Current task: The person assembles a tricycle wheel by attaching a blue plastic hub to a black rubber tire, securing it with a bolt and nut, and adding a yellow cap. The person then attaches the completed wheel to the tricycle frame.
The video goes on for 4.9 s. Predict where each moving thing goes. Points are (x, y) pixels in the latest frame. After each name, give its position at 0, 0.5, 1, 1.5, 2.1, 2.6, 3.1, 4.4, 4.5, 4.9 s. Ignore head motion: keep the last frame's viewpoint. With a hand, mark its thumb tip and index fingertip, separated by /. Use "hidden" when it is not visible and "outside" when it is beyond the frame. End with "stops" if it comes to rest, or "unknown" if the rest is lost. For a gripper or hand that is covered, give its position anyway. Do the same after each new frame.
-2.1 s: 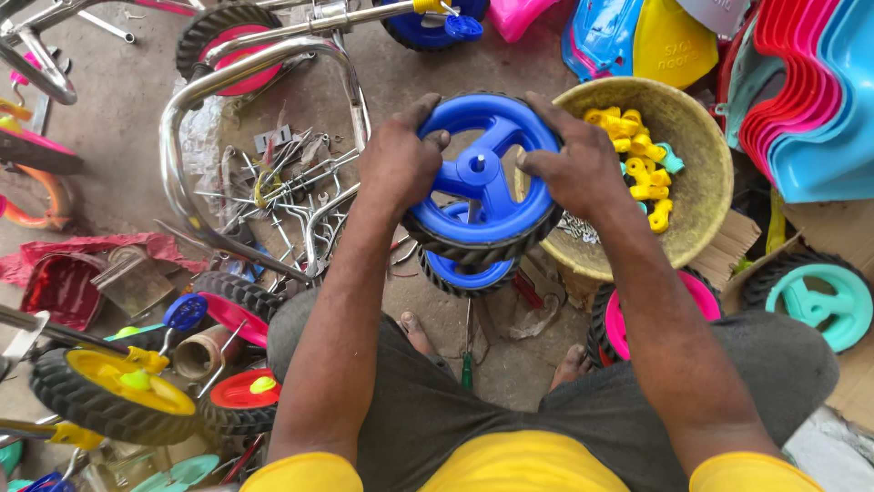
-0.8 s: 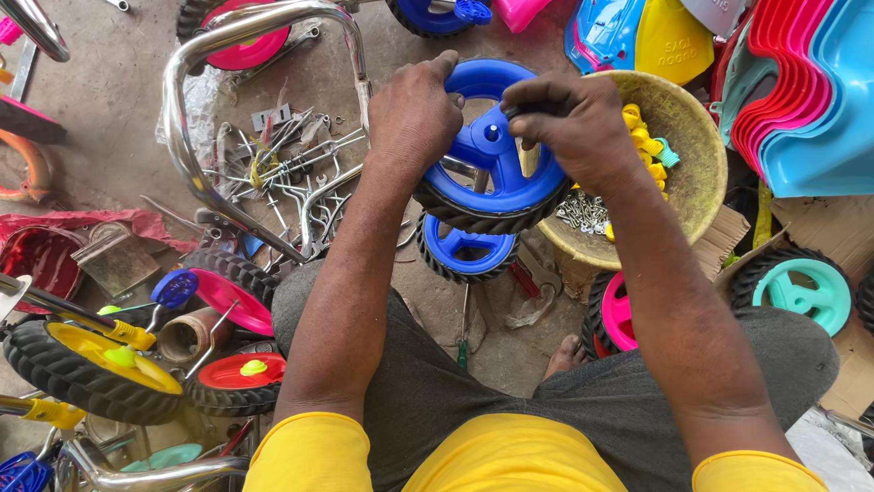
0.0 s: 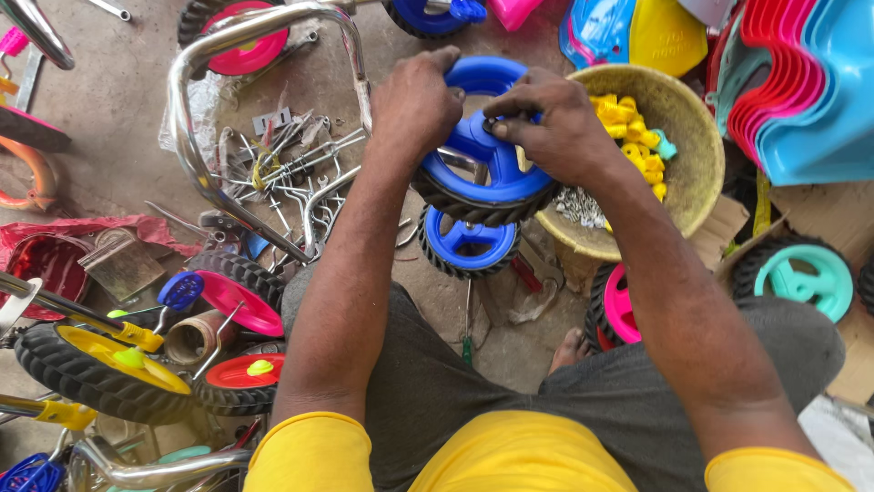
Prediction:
blue wheel with black tire: (485, 138) (511, 128) (538, 109) (538, 109) (538, 109) (538, 109) (538, 109) (491, 119) (489, 118) (493, 133)
small metal washer: (489, 124) (511, 114) (496, 106) stops
thin metal cotter pin: hidden hidden hidden hidden hidden hidden (634, 173) (520, 88) (507, 78) (504, 91)
left hand: (459, 93)/(453, 50) (487, 82)/(471, 41) (632, 188)/(681, 163) (616, 238)/(665, 209) (664, 186)/(699, 169) (646, 163)/(668, 150) (662, 157)/(685, 144) (469, 91)/(483, 88) (468, 91)/(485, 89) (467, 99)/(490, 94)
right hand: (497, 133)/(491, 113) (517, 120)/(514, 95) (624, 199)/(625, 190) (604, 210)/(589, 185) (598, 198)/(602, 190) (598, 206)/(605, 201) (632, 182)/(628, 169) (509, 74)/(508, 66) (511, 75)/(513, 68) (513, 111)/(515, 98)

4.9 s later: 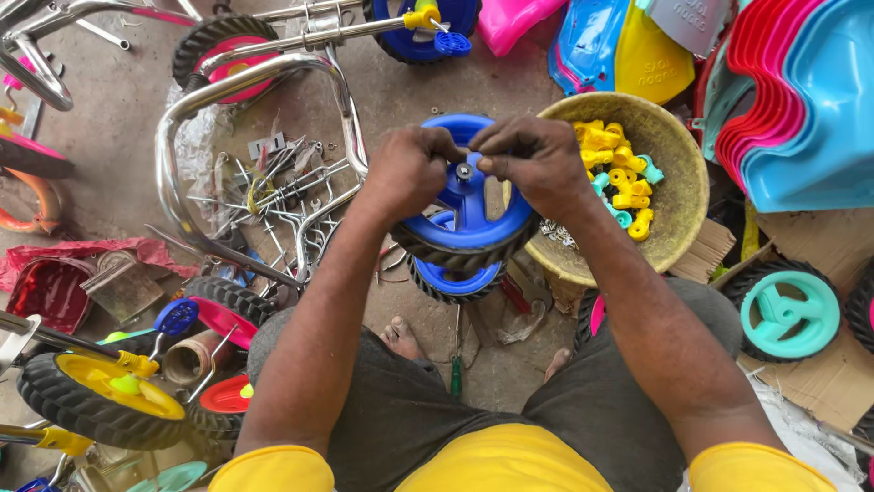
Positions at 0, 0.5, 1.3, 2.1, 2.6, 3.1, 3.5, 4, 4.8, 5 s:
thin metal cotter pin: (471, 152) (467, 167) (469, 168) (463, 172) (474, 177) (474, 174) (476, 176) (473, 179) (476, 154) (476, 157)
left hand: (437, 157)/(460, 150) (444, 163)/(451, 154) (461, 177)/(464, 162) (450, 167)/(456, 161) (457, 168)/(460, 152) (454, 166)/(466, 154) (451, 163)/(465, 160) (460, 162)/(466, 153) (467, 162)/(469, 146) (454, 140)/(459, 125)
right hand: (481, 170)/(482, 158) (476, 179)/(480, 173) (479, 176)/(478, 161) (468, 188)/(470, 182) (485, 178)/(496, 178) (484, 176)/(498, 177) (487, 177)/(500, 180) (481, 186)/(494, 189) (470, 165)/(488, 159) (481, 172)/(490, 160)

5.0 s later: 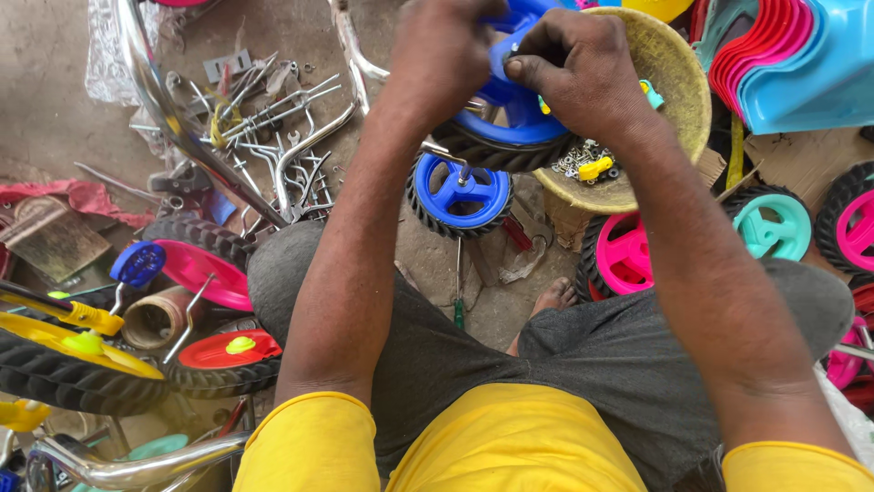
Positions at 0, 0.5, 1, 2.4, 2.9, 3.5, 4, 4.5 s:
blue wheel with black tire: (508, 77) (501, 82) (502, 84) hidden hidden outside (508, 89) (492, 84)
chrome tricycle frame: (352, 60) (360, 68) (377, 81) hidden hidden (386, 66) (379, 79) (412, 81)
left hand: (489, 30)/(495, 12) (398, 89)/(392, 77) (485, 127)/(477, 119) unknown
right hand: (519, 70)/(528, 56) (568, 65)/(582, 42) (571, 58)/(585, 29) outside outside outside (523, 52)/(521, 25) (491, 77)/(493, 47)

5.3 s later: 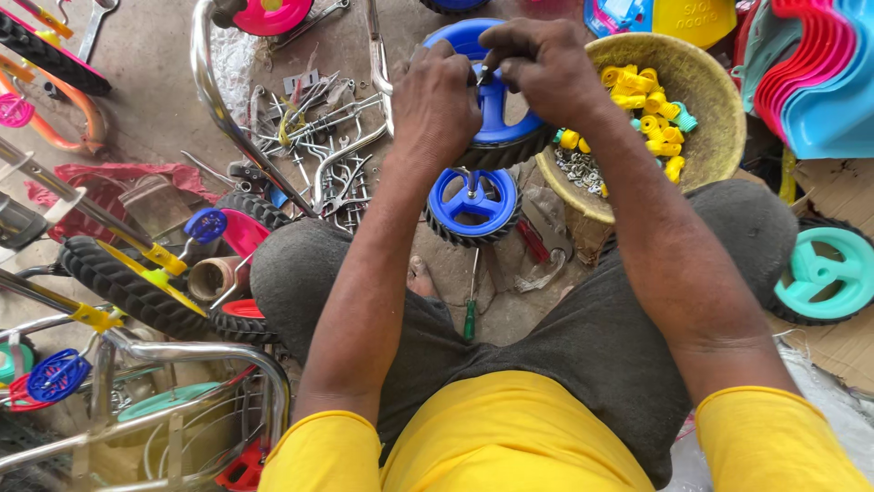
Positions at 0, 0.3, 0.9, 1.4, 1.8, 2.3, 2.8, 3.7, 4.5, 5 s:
blue wheel with black tire: (481, 93) (488, 102) (485, 90) (483, 95) (484, 89) (488, 82) outside (568, 198) (547, 226) (533, 224)
left hand: (470, 87)/(462, 83) (481, 85)/(470, 79) (482, 80)/(474, 74) (458, 38)/(420, 44) (432, 30)/(404, 33) (366, 29)/(375, 33) (435, 57)/(441, 36) (536, 148)/(598, 151) (529, 180)/(592, 192) (511, 186)/(571, 201)
right hand: (505, 67)/(485, 42) (495, 79)/(481, 61) (500, 81)/(504, 75) (609, 53)/(595, 55) (547, 59)/(536, 97) (545, 56)/(522, 66) outside (533, 298)/(569, 236) (587, 240)/(586, 220) (565, 245)/(564, 232)

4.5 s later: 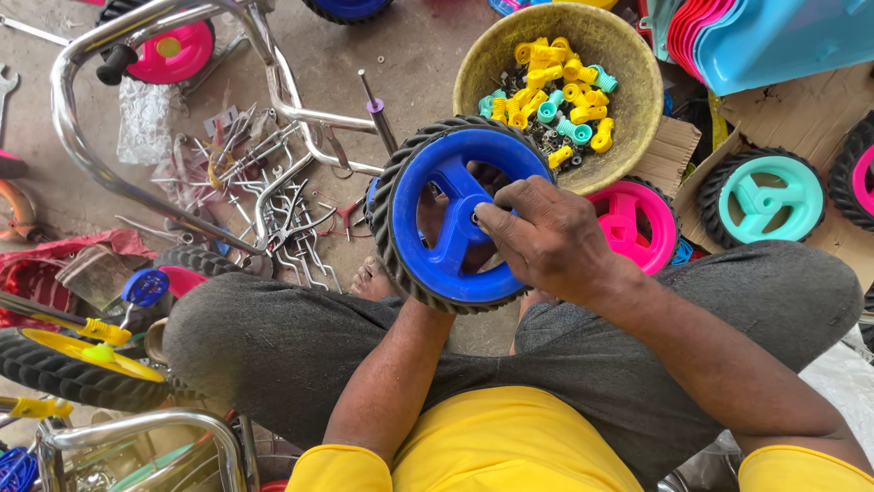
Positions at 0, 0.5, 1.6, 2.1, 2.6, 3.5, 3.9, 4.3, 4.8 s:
blue wheel with black tire: (462, 215) (450, 214) (390, 239) (401, 254) (415, 268) (423, 255) (423, 254) (430, 257) (409, 252)
red-handled screwdriver: hidden hidden hidden (550, 211) (486, 289) (537, 243) (503, 268) (498, 259) (523, 270)
left hand: (430, 172)/(496, 168) (419, 181)/(482, 181) (339, 186)/(402, 177) (350, 182)/(415, 184) (376, 173)/(446, 186) (383, 170)/(451, 194) (383, 169)/(450, 194) (380, 173)/(449, 200) (381, 173)/(447, 206)
right hand: (486, 225)/(475, 206) (470, 234)/(465, 221) (480, 234)/(488, 231) (571, 231)/(581, 231) (509, 313)/(490, 275) (552, 275)/(551, 258) (522, 289)/(512, 263) (501, 274)/(525, 270) (504, 284)/(528, 272)

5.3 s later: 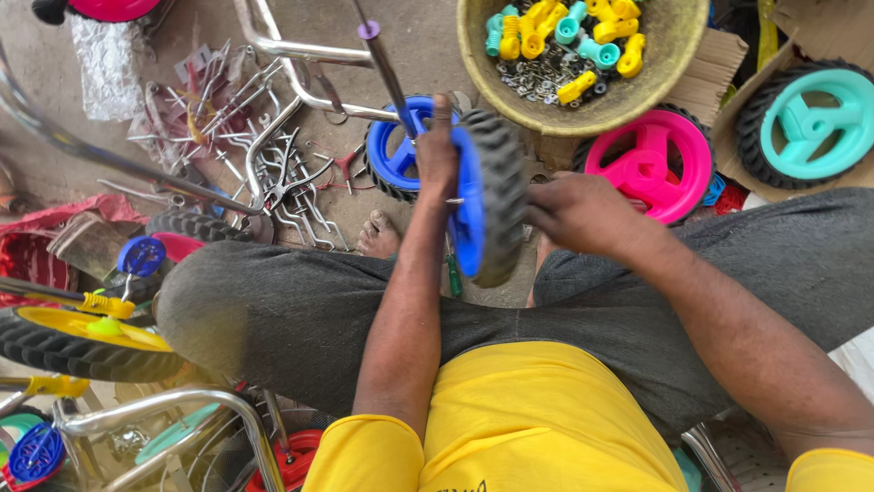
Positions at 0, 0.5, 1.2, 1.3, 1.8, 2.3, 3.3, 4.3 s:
blue wheel with black tire: (486, 200) (537, 184) (562, 119) (564, 113) (581, 113) (542, 88) (517, 80) (537, 88)
red-handled screwdriver: (530, 208) (516, 189) hidden hidden hidden (721, 34) (573, 131) (583, 137)
left hand: (442, 90)/(464, 129) (485, 105)/(503, 127) (508, 108)/(515, 109) (502, 102)/(506, 106) (511, 108)/(513, 117) (492, 113)/(481, 89) (485, 110)/(457, 85) (491, 118)/(473, 84)
right hand: (526, 211)/(531, 203) (537, 198)/(527, 161) (585, 157)/(593, 118) (580, 158)/(578, 135) (580, 143)/(576, 127) (691, 57)/(665, 72) (570, 142)/(579, 146) (574, 142)/(576, 145)

